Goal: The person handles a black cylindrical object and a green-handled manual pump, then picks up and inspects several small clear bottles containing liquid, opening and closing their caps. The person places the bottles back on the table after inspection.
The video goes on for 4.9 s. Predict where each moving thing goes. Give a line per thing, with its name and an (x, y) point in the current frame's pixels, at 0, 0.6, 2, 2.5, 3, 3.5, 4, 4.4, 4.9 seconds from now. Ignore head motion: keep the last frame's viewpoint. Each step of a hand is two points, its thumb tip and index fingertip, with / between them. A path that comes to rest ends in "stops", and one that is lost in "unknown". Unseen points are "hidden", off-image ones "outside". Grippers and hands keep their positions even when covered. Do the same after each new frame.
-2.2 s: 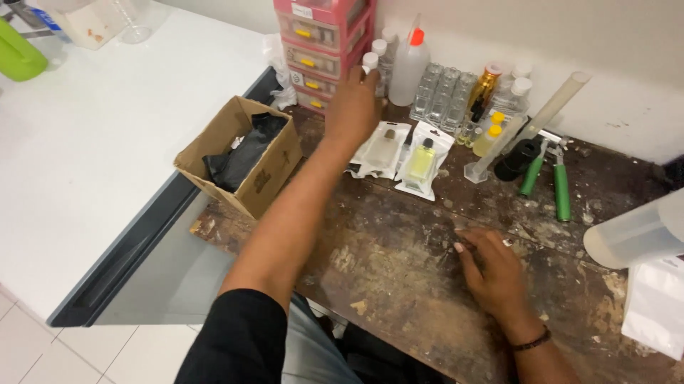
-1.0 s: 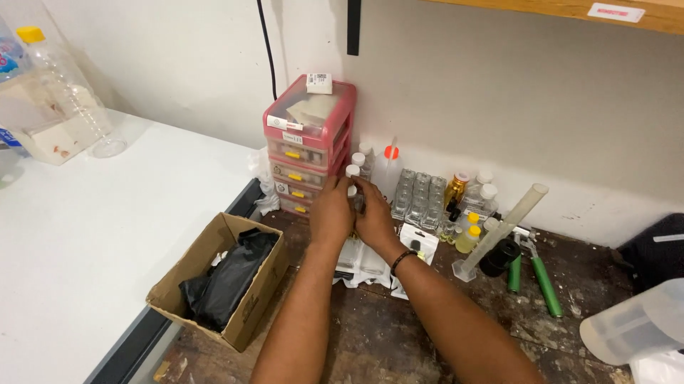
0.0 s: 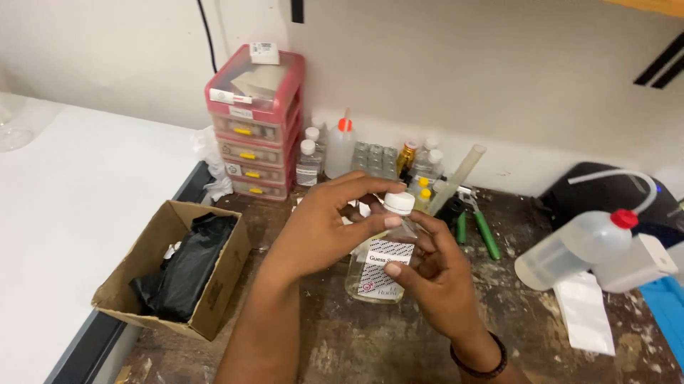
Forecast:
clear white-capped bottle labeled Guess Summer: (385, 254) (464, 277) (461, 276) (462, 276) (462, 273) (450, 263) (452, 258) (463, 249) (452, 251)
left hand: (397, 219)/(407, 192) (441, 304)/(479, 209) (442, 308)/(476, 211) (446, 311)/(475, 209) (446, 308)/(475, 209) (427, 293)/(467, 210) (446, 298)/(461, 198) (458, 284)/(457, 181) (447, 269)/(457, 189)
right hand: (388, 264)/(405, 212) (486, 274)/(466, 236) (481, 272)/(464, 239) (481, 275)/(469, 234) (480, 272)/(468, 234) (466, 266)/(458, 231) (454, 264)/(469, 231) (479, 260)/(485, 221) (475, 258)/(471, 230)

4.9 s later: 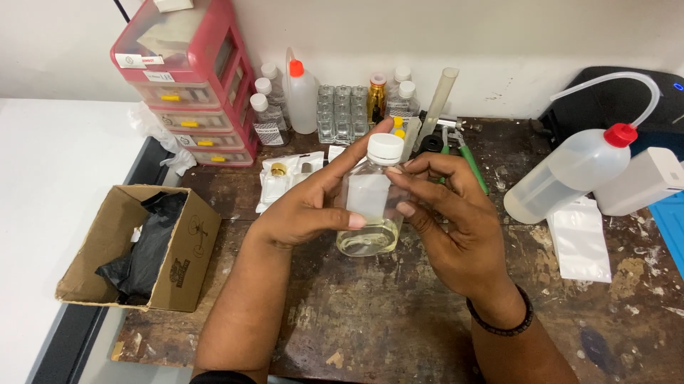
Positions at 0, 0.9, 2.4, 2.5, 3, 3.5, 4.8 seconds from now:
clear white-capped bottle labeled Guess Summer: (373, 201) (397, 176) (385, 191) stops
clear white-capped bottle labeled Eau So Sexy: (267, 122) (267, 122) (267, 122) (267, 122) (267, 122) (266, 102) (271, 174)
left hand: (368, 222)/(383, 125) (409, 210)/(401, 127) (372, 199)/(380, 168) (373, 200)/(382, 167) (353, 188)/(362, 158) (257, 116)/(264, 100) (274, 174)/(274, 140)
right hand: (405, 204)/(395, 173) (393, 202)/(406, 152) (398, 197)/(392, 170) (397, 197)/(393, 167) (410, 190)/(409, 156) (302, 190)/(298, 170) (279, 175)/(279, 140)

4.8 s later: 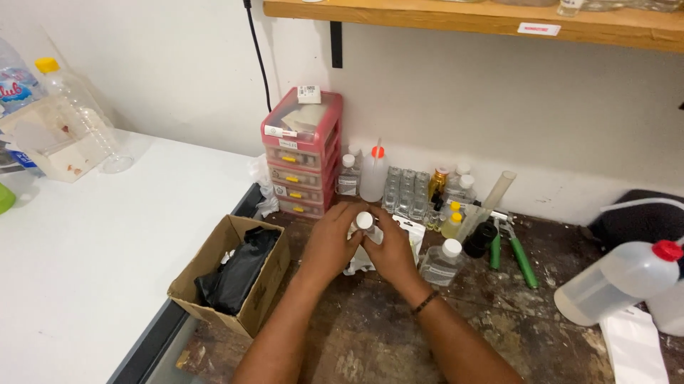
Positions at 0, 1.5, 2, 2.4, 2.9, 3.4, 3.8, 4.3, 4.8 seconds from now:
clear white-capped bottle labeled Eau So Sexy: (366, 231) (471, 318) (469, 313) (465, 320) (468, 314) (492, 298) (483, 276) stops
left hand: (360, 232)/(368, 206) (463, 337)/(456, 288) (461, 332)/(459, 283) (459, 356)/(458, 294) (453, 339)/(453, 286) (473, 331)/(465, 287) (463, 316)/(464, 302) (457, 305)/(458, 300) (361, 216)/(362, 201)
right hand: (361, 234)/(366, 207) (490, 313)/(483, 293) (484, 322)/(487, 293) (497, 325)/(485, 299) (489, 325)/(493, 298) (490, 306)/(508, 278) (486, 286)/(495, 260) (510, 280)/(520, 264) (368, 213)/(366, 199)

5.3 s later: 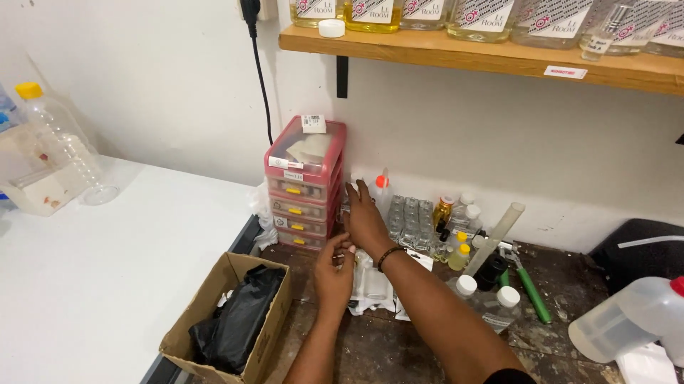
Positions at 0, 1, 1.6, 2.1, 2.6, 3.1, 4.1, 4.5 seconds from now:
clear white-capped bottle labeled Miss Giordani: (349, 201) (369, 248) (458, 333) (456, 337) (463, 333) (455, 334) (482, 340) (474, 333)
left hand: (351, 250)/(349, 235) (369, 266)/(350, 228) (465, 348)/(457, 301) (455, 332)/(457, 303) (454, 329)/(459, 303) (467, 353)/(456, 311) (461, 337)/(455, 321) (464, 345)/(457, 317)
right hand: (346, 214)/(348, 188) (383, 246)/(389, 234) (505, 347)/(501, 311) (482, 360)/(498, 322) (496, 347)/(503, 317) (464, 370)/(483, 317) (530, 358)/(518, 352) (518, 359)/(484, 319)

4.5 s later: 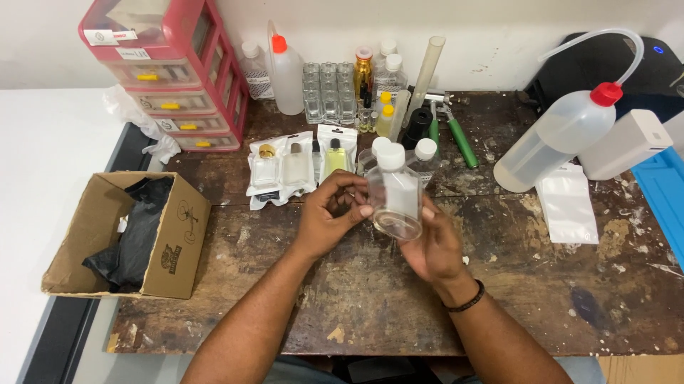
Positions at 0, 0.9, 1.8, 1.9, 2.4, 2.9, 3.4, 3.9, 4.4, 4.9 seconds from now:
clear white-capped bottle labeled Miss Giordani: (394, 195) (369, 177) (386, 206) (386, 209) (384, 215) (382, 216) (389, 273) (370, 265) (369, 260) (377, 213)
left hand: (373, 208)/(365, 183) (338, 186)/(347, 157) (385, 230)/(377, 192) (382, 232)/(383, 191) (391, 240)/(386, 202) (386, 246)/(384, 204) (385, 290)/(393, 240) (374, 259)/(396, 244) (367, 256)/(392, 242) (381, 244)/(383, 199)
right hand: (423, 209)/(392, 179) (369, 237)/(388, 201) (378, 232)/(417, 189) (388, 225)/(423, 185) (376, 207)/(397, 188) (387, 218)/(392, 184) (432, 283)/(416, 252) (451, 285)/(428, 270) (448, 278)/(426, 269) (413, 202)/(407, 184)

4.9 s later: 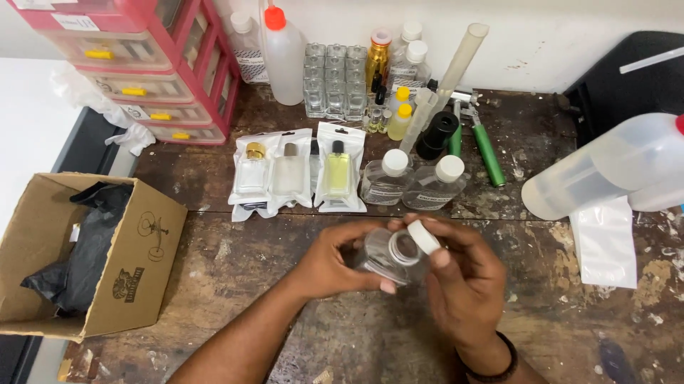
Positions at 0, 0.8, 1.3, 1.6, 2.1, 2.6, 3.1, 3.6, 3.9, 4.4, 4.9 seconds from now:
clear white-capped bottle labeled Miss Giordani: (387, 256) (380, 326) (390, 271) (387, 251) (383, 258) (388, 259) (388, 238) (395, 243) (482, 226) (484, 207) (478, 206)
left hand: (388, 291)/(395, 231) (385, 339)/(407, 299) (395, 304)/(400, 246) (384, 278)/(392, 225) (385, 282)/(397, 237) (392, 286)/(403, 246) (396, 258)/(390, 223) (401, 264)/(397, 222) (403, 263)/(402, 225) (402, 266)/(406, 245) (405, 265)/(407, 247)
right hand: (439, 254)/(431, 226) (451, 357)/(442, 328) (443, 288)/(440, 255) (425, 245)/(414, 221) (424, 236)/(416, 219) (413, 244)/(412, 229) (399, 236)/(412, 222) (408, 247)/(425, 235) (501, 216)/(522, 207) (494, 195)/(514, 186) (494, 191)/(516, 180)

